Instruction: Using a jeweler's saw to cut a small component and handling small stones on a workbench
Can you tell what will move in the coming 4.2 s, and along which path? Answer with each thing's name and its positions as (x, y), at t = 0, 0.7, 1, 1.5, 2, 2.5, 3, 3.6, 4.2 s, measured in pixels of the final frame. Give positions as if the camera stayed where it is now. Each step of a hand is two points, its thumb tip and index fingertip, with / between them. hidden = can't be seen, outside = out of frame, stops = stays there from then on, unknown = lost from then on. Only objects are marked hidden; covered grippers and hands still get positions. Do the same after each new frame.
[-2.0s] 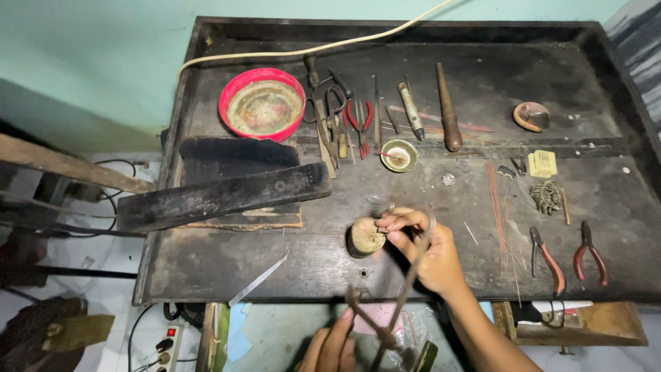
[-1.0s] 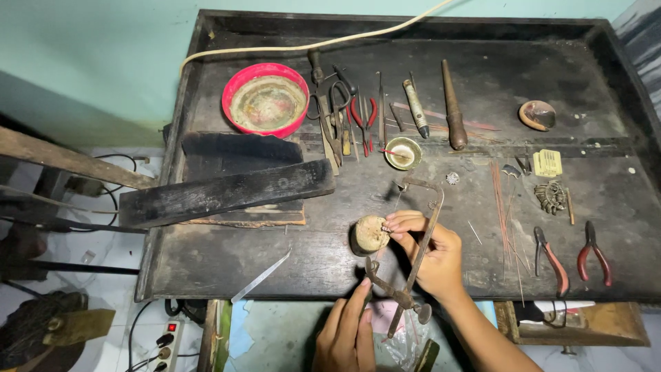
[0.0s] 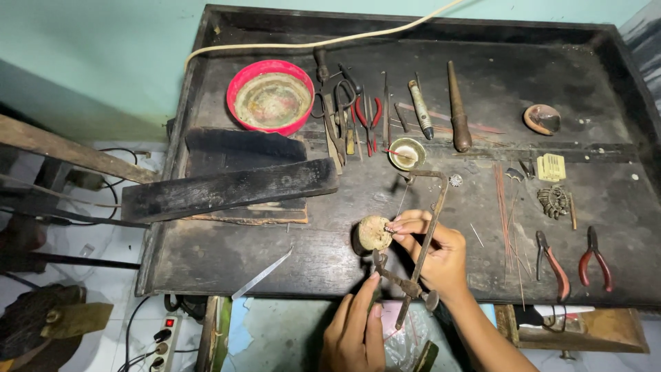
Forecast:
jeweler's saw: (420, 260) (423, 261) (420, 260) (410, 268) (408, 268) (420, 264) (423, 282) (423, 282) (418, 293)
left hand: (373, 306)/(377, 275) (375, 303)/(376, 273) (375, 301)/(379, 271) (368, 318)/(370, 289) (369, 311)/(371, 282) (373, 305)/(375, 275) (374, 311)/(370, 302) (372, 313)/(370, 308) (364, 332)/(369, 309)

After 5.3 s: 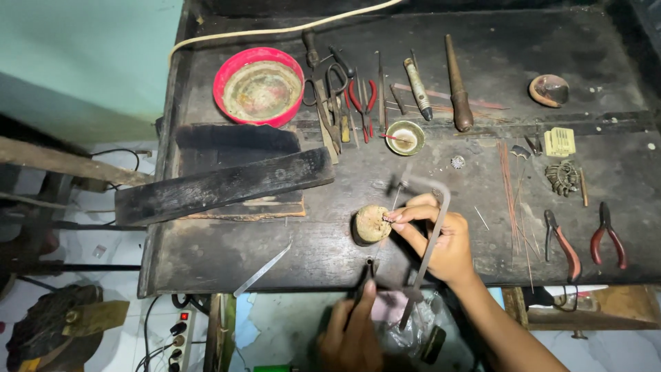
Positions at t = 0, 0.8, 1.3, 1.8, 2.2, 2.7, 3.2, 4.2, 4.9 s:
jeweler's saw: (422, 269) (417, 286) (416, 285) (412, 281) (395, 278) (343, 267) (336, 251) (311, 259) (313, 252)
small copper jewelry component: (387, 218) (386, 218) (386, 217) (388, 217) (387, 216) (386, 217) (387, 216) (395, 216) (439, 261)
left hand: (365, 310)/(371, 290) (355, 326)/(366, 307) (360, 319)/(367, 301) (359, 314)/(368, 292) (357, 320)/(359, 295) (354, 325)/(354, 302) (351, 313)/(360, 291) (333, 320)/(336, 297) (336, 315)/(339, 290)
right hand: (395, 223)/(399, 222) (392, 223)/(396, 222) (392, 225)/(398, 224) (394, 224)/(398, 223) (395, 223)/(399, 224) (393, 223)/(395, 222) (395, 222)/(397, 220) (401, 222)/(413, 222) (435, 273)/(477, 264)

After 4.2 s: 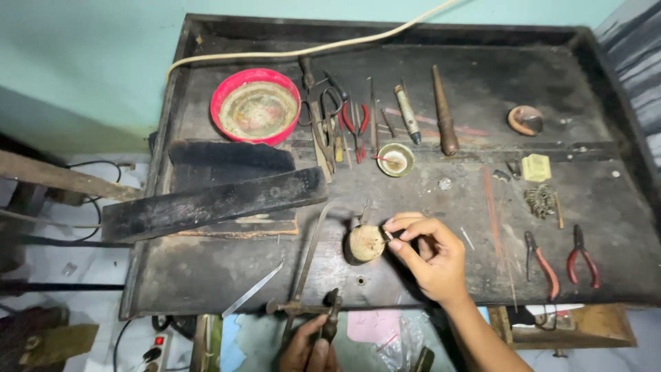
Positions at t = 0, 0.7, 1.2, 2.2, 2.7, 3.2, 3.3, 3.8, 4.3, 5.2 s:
jeweler's saw: (303, 278) (305, 271) (304, 271) (404, 296) (409, 281) (411, 280) (411, 278) (409, 282) (415, 272) (413, 262)
small copper jewelry component: (388, 236) (432, 281) (431, 280) (381, 236) stops
left hand: (324, 341)/(327, 318) (327, 336)/(329, 310) (327, 336)/(330, 310) (350, 346)/(350, 322) (362, 323)/(361, 293) (361, 324)/(361, 293) (361, 323)/(361, 293) (358, 326)/(362, 293) (364, 319)/(368, 283) (368, 310)/(371, 275)
right hand: (393, 242)/(405, 242) (428, 292)/(468, 283) (426, 295)/(467, 282) (389, 240)/(387, 239) stops

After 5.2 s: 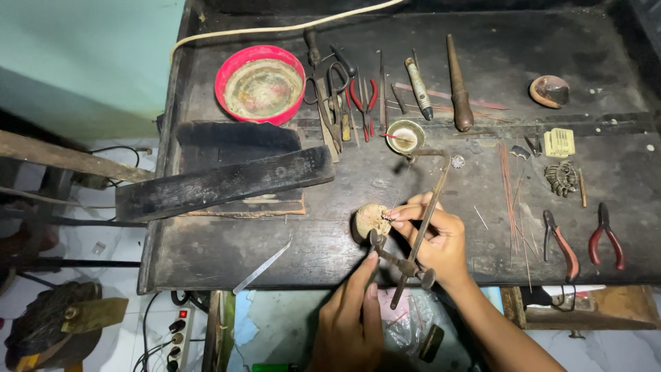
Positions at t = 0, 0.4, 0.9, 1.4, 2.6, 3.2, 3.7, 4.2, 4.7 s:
jeweler's saw: (418, 241) (418, 242) (413, 253) (412, 272) (419, 277) (425, 260) (417, 273) (414, 286) (417, 280)
left hand: (370, 289)/(375, 254) (369, 289)/(373, 258) (363, 300)/(367, 270) (358, 311)/(366, 285) (363, 321)/(368, 297) (366, 301)/(371, 274) (364, 308)/(364, 300) (354, 333)/(359, 306) (357, 322)/(367, 298)

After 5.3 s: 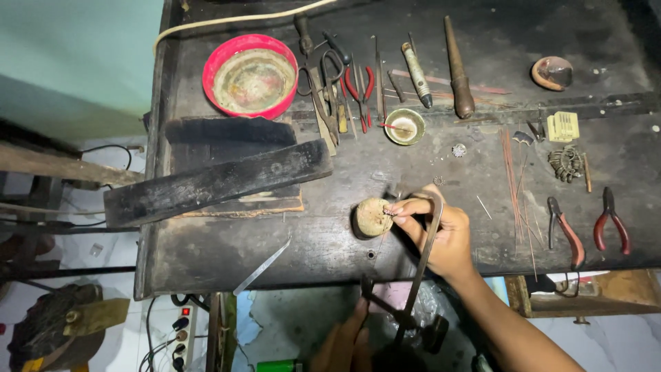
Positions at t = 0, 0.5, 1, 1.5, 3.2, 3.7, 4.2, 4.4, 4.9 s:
jeweler's saw: (415, 286) (382, 275) (338, 253) (329, 246) hidden hidden hidden (401, 263) (419, 258)
small copper jewelry component: (388, 211) (389, 210) (389, 211) (389, 211) (444, 254) (441, 256) (418, 210) (396, 209) (390, 212)
left hand: (361, 332)/(364, 305) (366, 330)/(353, 298) (355, 315)/(360, 289) (352, 317)/(358, 292) unknown
right hand: (395, 216)/(396, 216) (399, 216)/(399, 216) (396, 216)/(397, 214) (396, 216)/(396, 214) (446, 265)/(480, 256) (436, 271)/(479, 255) (422, 220)/(424, 215) (409, 212)/(405, 210) (398, 215)/(405, 210)

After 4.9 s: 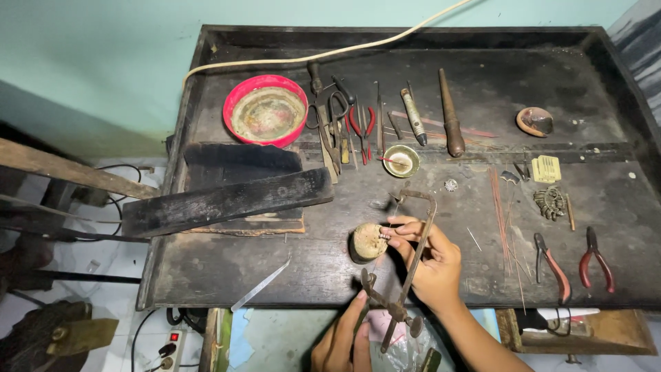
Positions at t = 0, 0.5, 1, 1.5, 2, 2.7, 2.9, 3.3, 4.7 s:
jeweler's saw: (409, 279) (405, 279) (403, 280) (403, 280) (413, 276) (417, 265) stops
left hand: (360, 320)/(362, 294) (359, 324)/(362, 294) (357, 324)/(362, 294) (357, 323)/(363, 292) (363, 318)/(368, 288) (368, 309)/(372, 276) (369, 307)/(373, 274) (367, 309)/(371, 274) (365, 312)/(370, 281)

